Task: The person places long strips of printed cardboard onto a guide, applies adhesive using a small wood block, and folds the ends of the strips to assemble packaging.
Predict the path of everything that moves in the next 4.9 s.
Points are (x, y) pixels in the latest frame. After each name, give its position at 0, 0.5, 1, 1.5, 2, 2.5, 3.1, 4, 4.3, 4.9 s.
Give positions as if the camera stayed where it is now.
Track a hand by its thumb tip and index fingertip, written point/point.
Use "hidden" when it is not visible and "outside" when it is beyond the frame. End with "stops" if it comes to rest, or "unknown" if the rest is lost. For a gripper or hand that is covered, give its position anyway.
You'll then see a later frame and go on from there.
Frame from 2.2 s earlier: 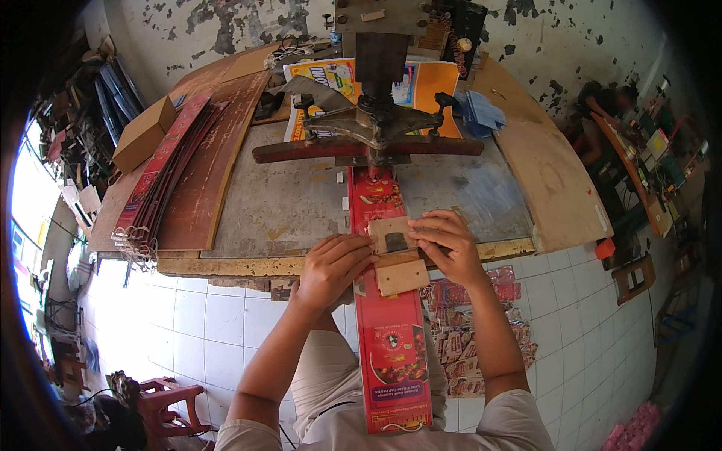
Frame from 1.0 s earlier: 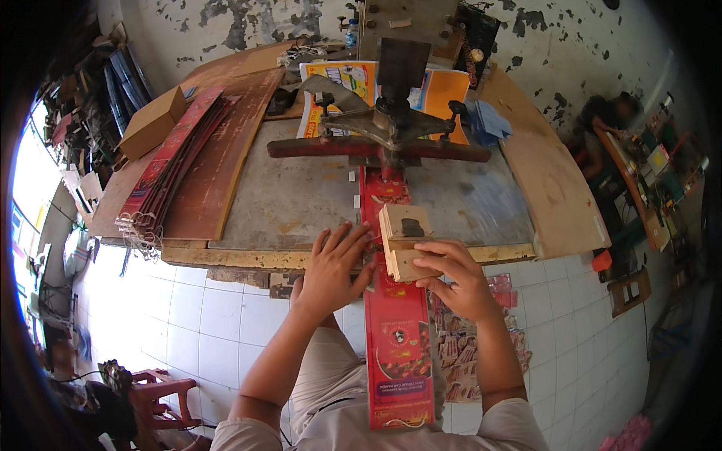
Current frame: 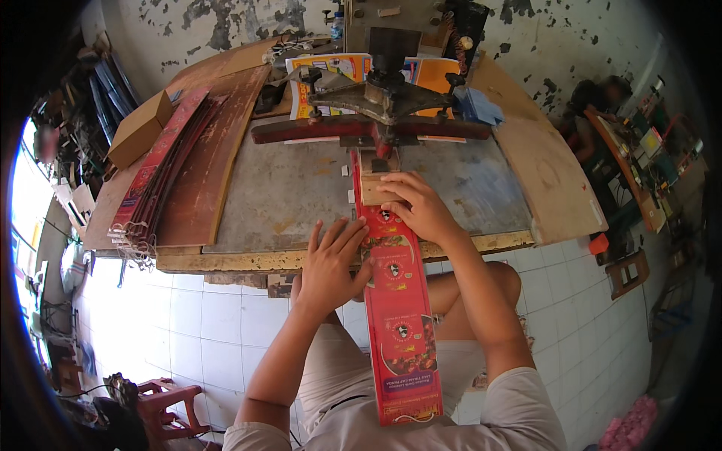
small wooden block jig: (380, 179) (380, 180) (380, 179) (381, 181) (381, 181) (381, 181) (381, 181) (517, 202) (550, 206) (550, 202)
left hand: (367, 261)/(364, 229) (367, 263)/(364, 230) (369, 262)/(365, 231) (364, 262)/(363, 230) (360, 261)/(360, 229) (358, 262)/(359, 228) (357, 261)/(359, 229) (345, 285)/(337, 259) stops
right hand: (385, 209)/(382, 187) (385, 208)/(382, 187) (384, 207)/(385, 185) (417, 188)/(411, 176) (403, 197)/(401, 178) (402, 195)/(403, 178) (404, 190)/(407, 177) (521, 227)/(530, 217) (550, 215)/(558, 209) (479, 256)/(484, 233)

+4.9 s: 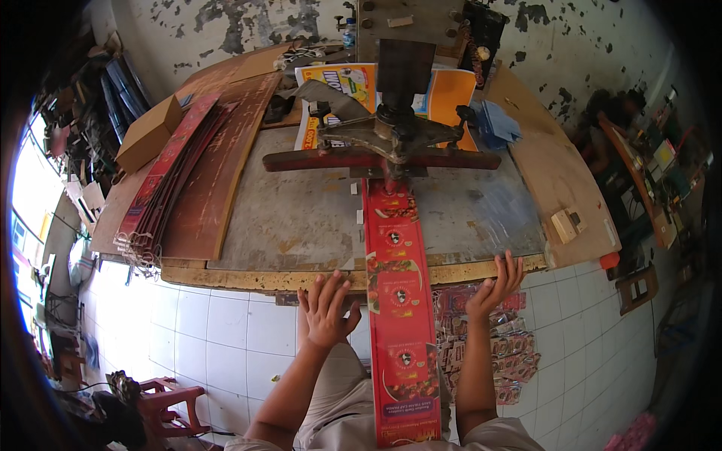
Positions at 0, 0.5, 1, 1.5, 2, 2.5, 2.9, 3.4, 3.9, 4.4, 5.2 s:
red printed cardboard strip: (400, 312) (400, 312) (400, 312) (402, 312) (403, 301) (396, 274) stops
left hand: (353, 301)/(346, 282) (355, 302)/(349, 283) (357, 302)/(349, 281) (361, 302)/(354, 277) (358, 301)/(351, 275) (375, 290)/(369, 254) stops
right hand: (490, 279)/(497, 255) (491, 281)/(498, 258) (475, 303)/(483, 278) (441, 343)/(444, 309) (431, 340)/(444, 303) (430, 292)/(434, 263) (426, 268)/(426, 247) (427, 265)/(426, 243) (428, 265)/(426, 243) (428, 265)/(427, 242) (560, 227)/(565, 211)

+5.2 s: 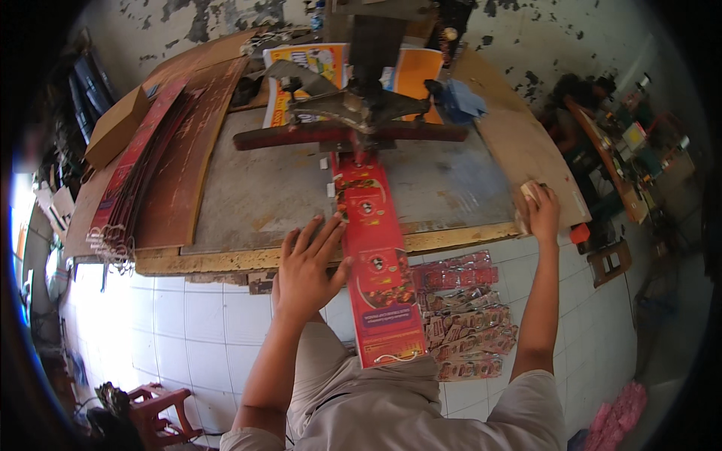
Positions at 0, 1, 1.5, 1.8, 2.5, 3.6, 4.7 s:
small wooden block jig: (530, 196) (388, 240) stops
clear plastic sheet: hidden (468, 207) (465, 205) (510, 182) (480, 204) (387, 227) (383, 207)
left hand: (346, 260)/(341, 224) (337, 261)/(339, 226) (336, 261)/(337, 226) (338, 260)/(338, 226) (340, 259)/(339, 226) (369, 235)/(363, 198) (354, 213)/(341, 180)
right hand: (528, 197)/(533, 183) (455, 215)/(462, 199) (465, 199)/(465, 200) (512, 167)/(510, 161) (464, 209)/(468, 195) (403, 273)/(407, 241) (407, 211)/(410, 185)

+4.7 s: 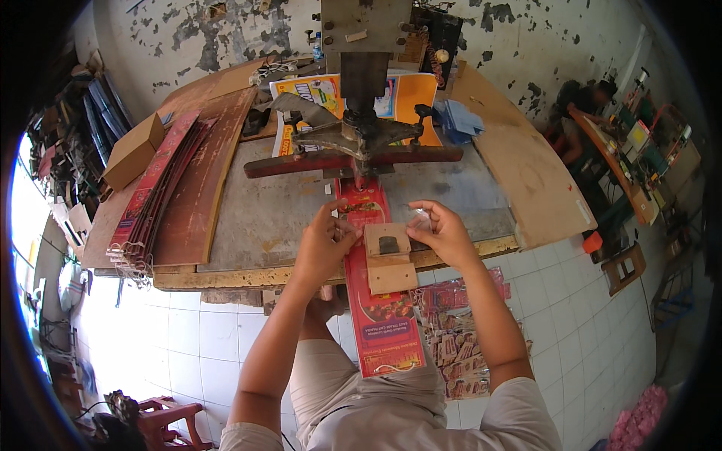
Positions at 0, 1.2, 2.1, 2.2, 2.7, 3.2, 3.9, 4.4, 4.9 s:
small wooden block jig: (389, 258) (390, 260) (389, 259) (394, 254) (384, 254) (365, 209) (362, 199) stops
clear plastic sheet: (384, 228) (388, 243) hidden hidden hidden hidden hidden hidden hidden
left hand: (357, 234)/(344, 204) (366, 262)/(369, 246) (347, 272)/(341, 245) (352, 271)/(344, 244) (353, 271)/(351, 242) stops
right hand: (407, 230)/(409, 206) (408, 257)/(409, 245) (400, 297)/(396, 276) (406, 294)/(402, 273) (402, 293)/(394, 271) (376, 239)/(372, 223) (370, 225)/(365, 209) (369, 223)/(366, 206) (394, 200)/(396, 192)

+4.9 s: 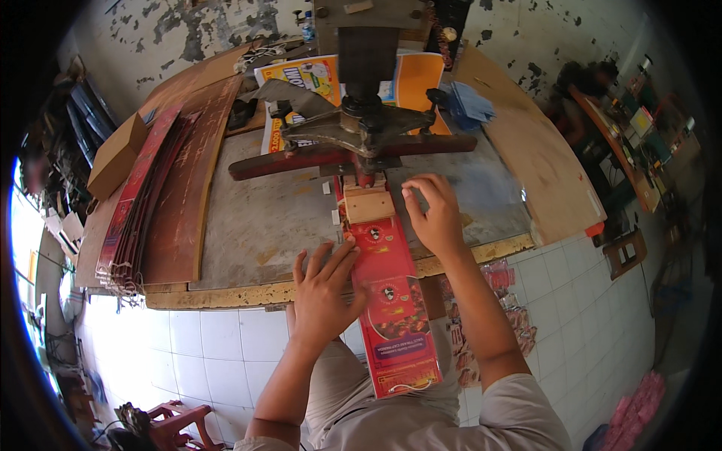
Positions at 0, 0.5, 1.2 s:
right hand: (401, 198)/(403, 188) (394, 208)/(390, 186) (389, 205)/(388, 182)

